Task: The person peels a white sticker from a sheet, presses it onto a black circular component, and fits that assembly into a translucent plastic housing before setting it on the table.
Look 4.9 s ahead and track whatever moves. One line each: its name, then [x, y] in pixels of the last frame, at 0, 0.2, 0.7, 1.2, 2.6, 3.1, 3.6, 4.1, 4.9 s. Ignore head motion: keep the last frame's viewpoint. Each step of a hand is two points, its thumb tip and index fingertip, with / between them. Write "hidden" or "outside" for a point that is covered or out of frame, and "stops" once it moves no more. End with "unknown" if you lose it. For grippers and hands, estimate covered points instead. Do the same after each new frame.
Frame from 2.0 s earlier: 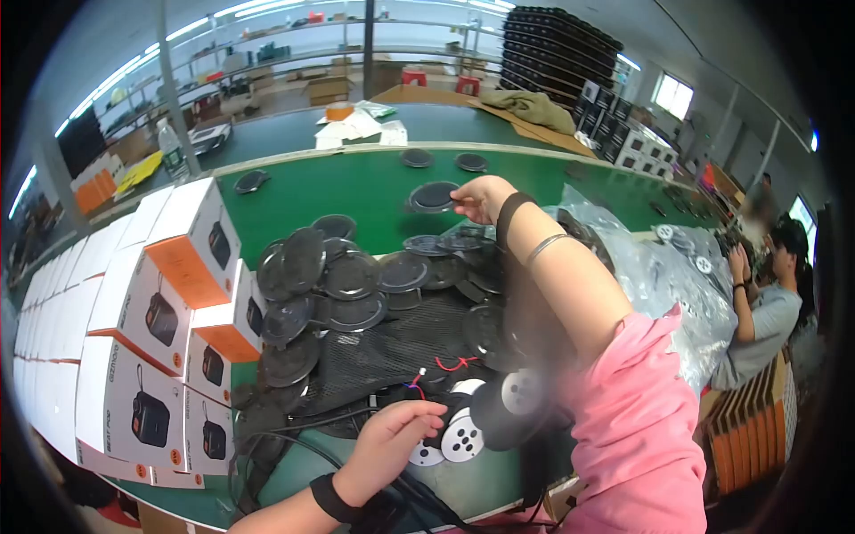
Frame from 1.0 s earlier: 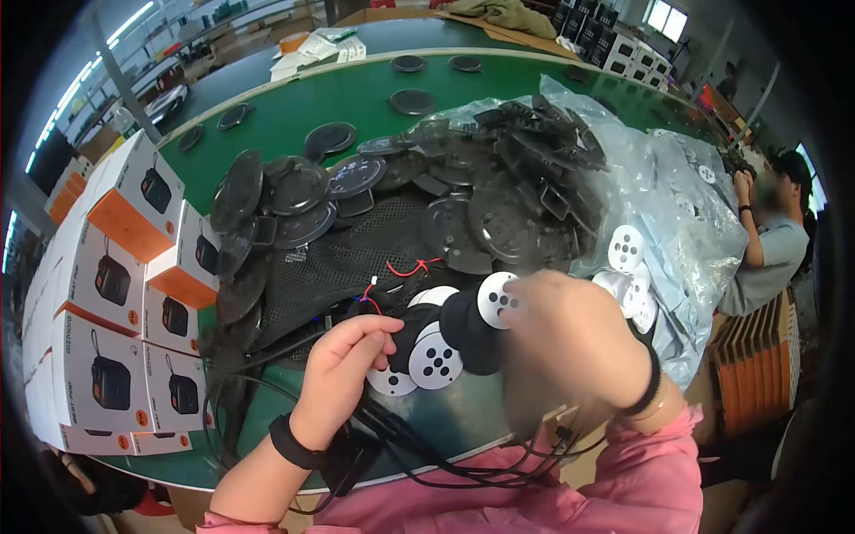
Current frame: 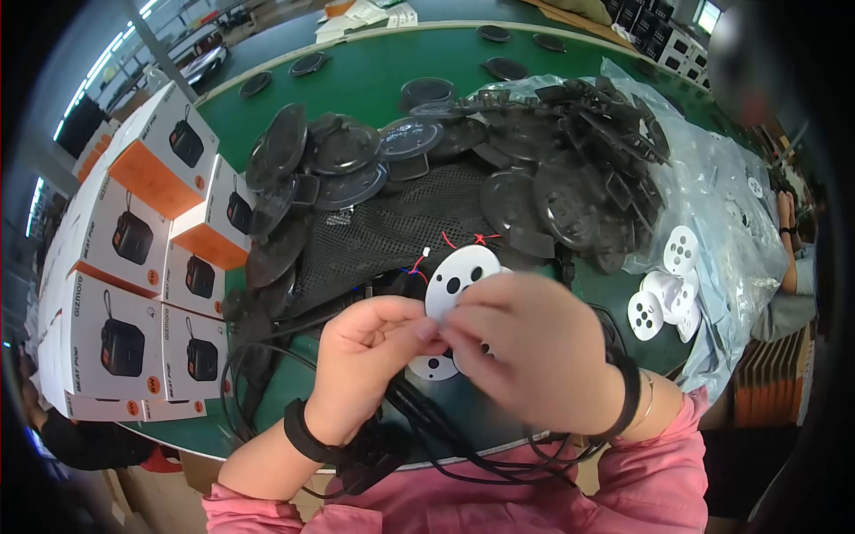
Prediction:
black round rubber pad: [461, 287] [444, 286] [454, 301] [448, 328] [460, 327] [452, 397] [519, 294] [521, 295] [566, 331]
white round sticker backing with holes: [464, 284] [448, 285] [456, 293] [462, 298] [673, 258] [663, 260] stops
translucent round plastic housing: [350, 187] [350, 187] [350, 187] [350, 187] [350, 187] [350, 187] [354, 183] [364, 182] [376, 235]
left hand: [422, 327]/[430, 309] [431, 335]/[437, 318] [437, 349]/[439, 335] [432, 346]/[435, 327] [417, 327]/[433, 323] [458, 367]/[492, 371] [353, 206]/[344, 181] [357, 208]/[354, 196] [294, 199]/[316, 189]
right hand: [470, 326]/[468, 304] [465, 340]/[468, 321] [470, 344]/[481, 336] [474, 349]/[479, 336] [695, 288]/[700, 272] [488, 376]/[464, 333] [558, 255]/[502, 244] [560, 261]/[508, 243] [592, 284]/[562, 292]

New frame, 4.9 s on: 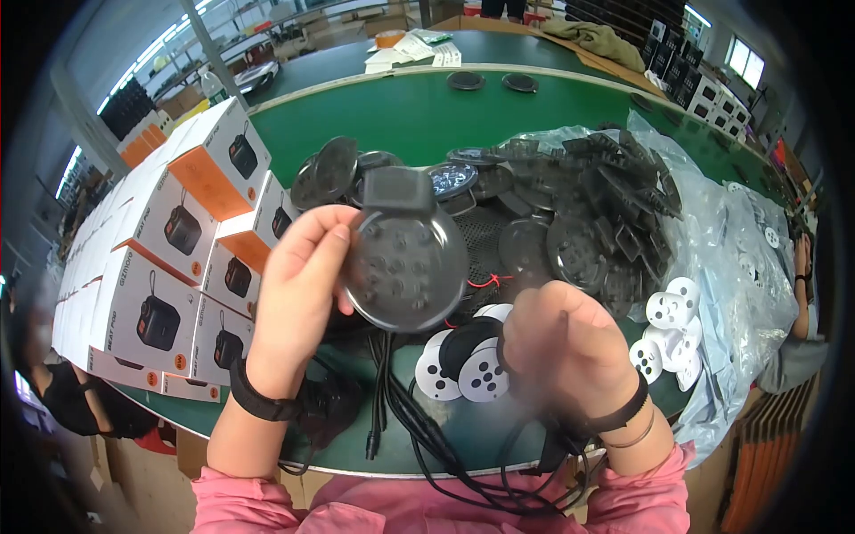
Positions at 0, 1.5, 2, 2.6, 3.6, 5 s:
black round rubber pad: [548, 358] [493, 394] [470, 370] [459, 373] [448, 403] [446, 381]
translucent round plastic housing: [403, 264] [438, 348] [450, 355] [448, 361] [442, 396] [443, 380]
left hand: [340, 226]/[359, 220] [420, 344]/[435, 313] [415, 345]/[436, 324] [411, 371]/[432, 341] [440, 420]/[442, 378] [422, 337]/[446, 342]
right hand: [574, 321]/[547, 325] [509, 362]/[499, 347] [504, 364]/[495, 334] [491, 380]/[488, 364] [511, 412]/[482, 389] [476, 370]/[476, 349]

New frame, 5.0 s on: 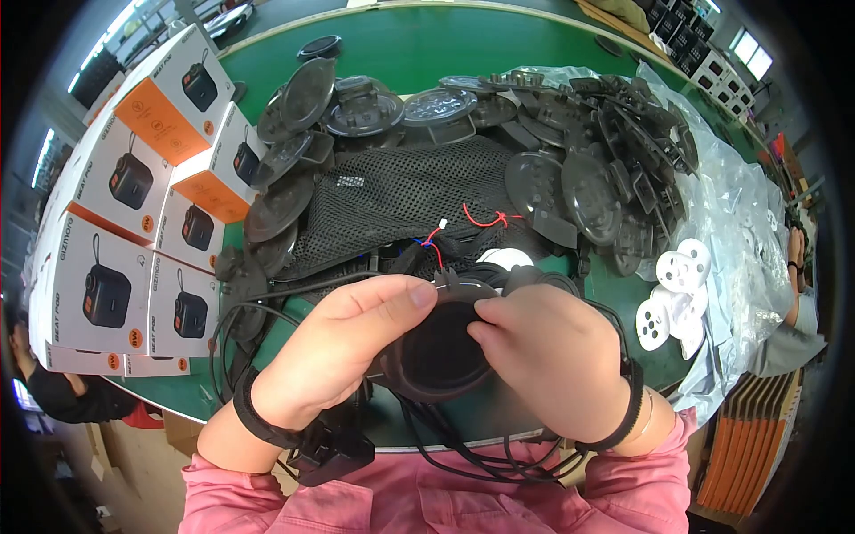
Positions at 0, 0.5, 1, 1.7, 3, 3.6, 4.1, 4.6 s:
black round rubber pad: [445, 343] [437, 315] [566, 157] [486, 48] [564, 40] stops
translucent round plastic housing: [441, 342] [434, 316] [560, 162] [484, 50] [564, 42] stops
black round rubber pad: hidden hidden hidden hidden [501, 284] [471, 283] [444, 273] [446, 274]
white round sticker backing with holes: hidden hidden hidden hidden hidden [473, 276] [446, 271] [451, 271]
left hand: [419, 292]/[448, 296] [381, 255]/[425, 260] [373, 256]/[419, 251] [423, 302]/[452, 291] [406, 266]/[431, 272] [433, 317]/[443, 303] [440, 330]/[443, 318] [436, 335]/[441, 320]
right hand: [486, 333]/[489, 307] [498, 297]/[469, 269] [636, 163]/[598, 138] [493, 41]/[493, 46] [500, 332]/[495, 310] [495, 307]/[495, 280] [479, 334]/[481, 310] [474, 335]/[479, 313]

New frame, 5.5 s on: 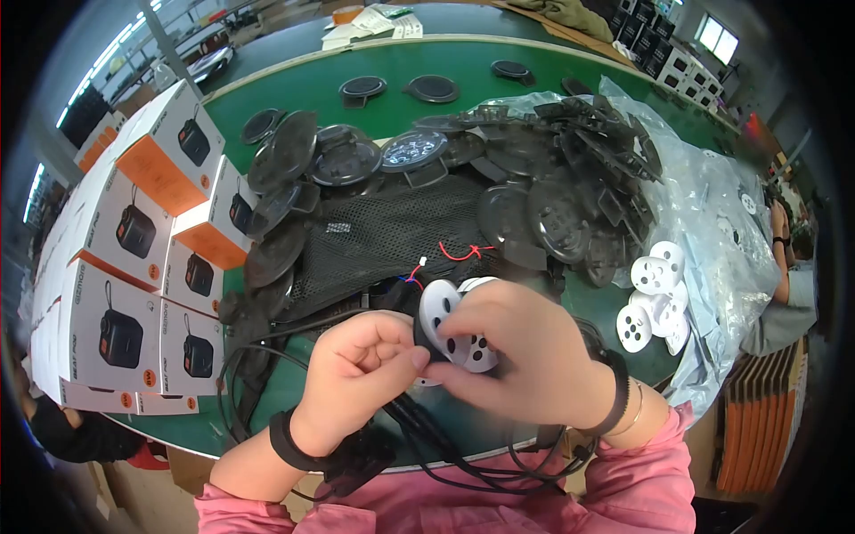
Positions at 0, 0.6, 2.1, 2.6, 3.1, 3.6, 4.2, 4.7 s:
black round rubber pad: [430, 320] [446, 331] [488, 294] [481, 284] [486, 285] [503, 297] [447, 335] [424, 357]
white round sticker backing with holes: [442, 314] [663, 277] [631, 283] stops
translucent round plastic housing: [290, 150] [290, 150] [290, 150] [289, 151] [322, 162] [423, 287] [425, 308] [417, 330]
left hand: [416, 358]/[413, 343] [404, 342]/[416, 337] [287, 182]/[288, 161] [278, 144]/[282, 105] [286, 144]/[286, 104] [374, 299]/[364, 261] [377, 329]/[395, 283] [388, 390]/[399, 317]
right hand: [452, 362]/[466, 336] [699, 294]/[703, 283] [514, 274]/[488, 260] [512, 261]/[490, 249] [519, 262]/[490, 254] [530, 283]/[506, 269] [487, 329]/[478, 289] [484, 363]/[467, 347]

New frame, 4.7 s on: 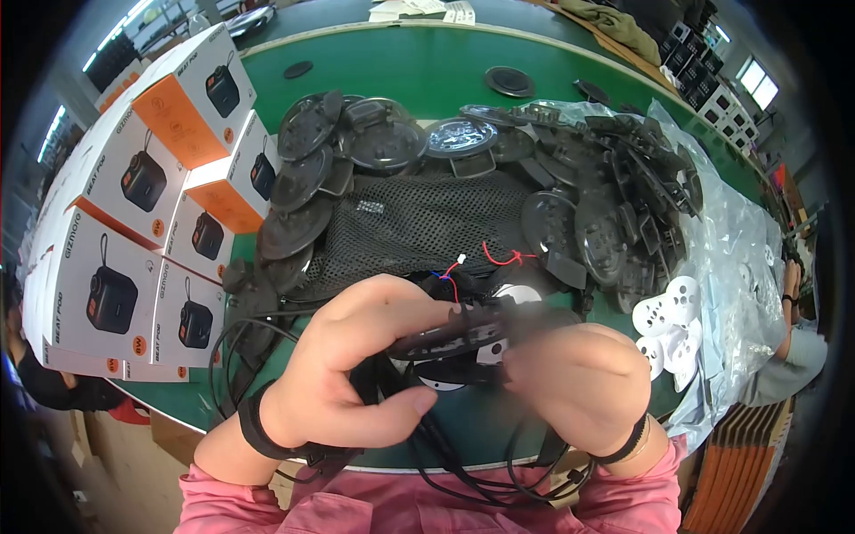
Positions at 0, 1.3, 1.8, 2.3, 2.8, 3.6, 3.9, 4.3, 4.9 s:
black round rubber pad: [461, 370] [453, 374] [451, 371] [458, 359] [457, 349] [519, 318] [690, 21] [473, 41] [600, 89]
translucent round plastic housing: [452, 336] [439, 358] [439, 361] [450, 347] [457, 348] [514, 325] [679, 38] [476, 47] [600, 91]
left hand: [417, 404]/[443, 324] [442, 391]/[459, 347] [440, 383]/[450, 351] [439, 356]/[443, 330] [413, 312]/[447, 306] [383, 286]/[441, 283] [419, 318]/[454, 309] [421, 328]/[458, 317] [426, 336]/[462, 322]
right hand: [521, 384]/[513, 367] [518, 393]/[511, 368] [512, 392]/[506, 365] [497, 370]/[502, 346] [498, 351]/[513, 319] [581, 277]/[544, 256] [691, 74]/[647, 67] [516, 63]/[519, 65] [542, 64]/[535, 67]

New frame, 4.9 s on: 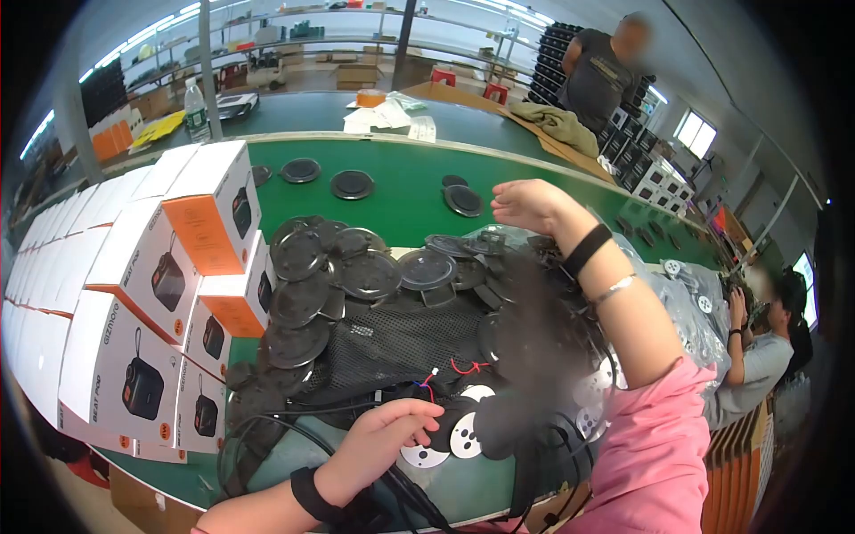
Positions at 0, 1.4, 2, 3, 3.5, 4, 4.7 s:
black round rubber pad: hidden [515, 405] [445, 400] [447, 411] [453, 423] [442, 417] [454, 428]
white round sticker backing with holes: hidden hidden [447, 397] [450, 409] [458, 408] [632, 402] [626, 402]
left hand: [417, 426]/[441, 414] [436, 422]/[446, 409] [436, 439]/[439, 419] [440, 445]/[444, 437] [433, 444]/[438, 435] [406, 419]/[414, 418] [428, 420]/[440, 421]
right hand: [495, 204]/[489, 203] [532, 396]/[532, 383] [463, 437]/[466, 420] [468, 438]/[473, 426] [470, 442]/[476, 434] [658, 409]/[652, 402] [631, 406]/[633, 389]

